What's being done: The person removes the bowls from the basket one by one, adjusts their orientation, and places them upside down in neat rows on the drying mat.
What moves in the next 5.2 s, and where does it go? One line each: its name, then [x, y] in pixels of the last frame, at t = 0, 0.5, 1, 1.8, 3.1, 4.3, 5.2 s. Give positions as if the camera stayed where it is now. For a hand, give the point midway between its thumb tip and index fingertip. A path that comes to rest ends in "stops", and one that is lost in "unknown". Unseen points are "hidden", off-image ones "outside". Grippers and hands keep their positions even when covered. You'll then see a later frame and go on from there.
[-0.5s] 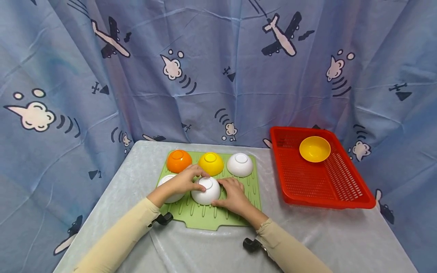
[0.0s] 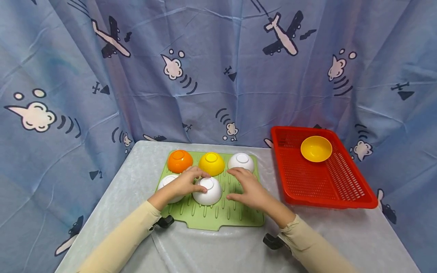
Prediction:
yellow plastic bowl: [316, 149] [316, 149] [316, 149] [314, 149] [300, 133] [246, 175] [238, 185]
left hand: [216, 184] [217, 184] [216, 184] [216, 184] [216, 184] [216, 183] [230, 186]
right hand: [234, 183] [265, 156] [303, 138] [322, 149] [308, 134] [256, 176] [249, 186]

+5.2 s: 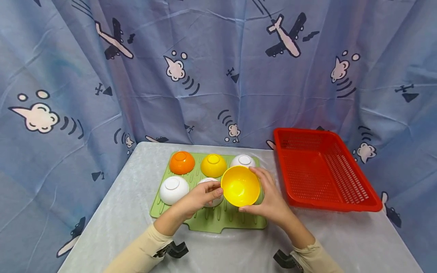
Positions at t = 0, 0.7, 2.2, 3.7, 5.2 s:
left hand: [232, 188] [229, 185] [229, 187] [244, 184] [241, 190]
right hand: [251, 188] [253, 184] [252, 187] [262, 191] [259, 195]

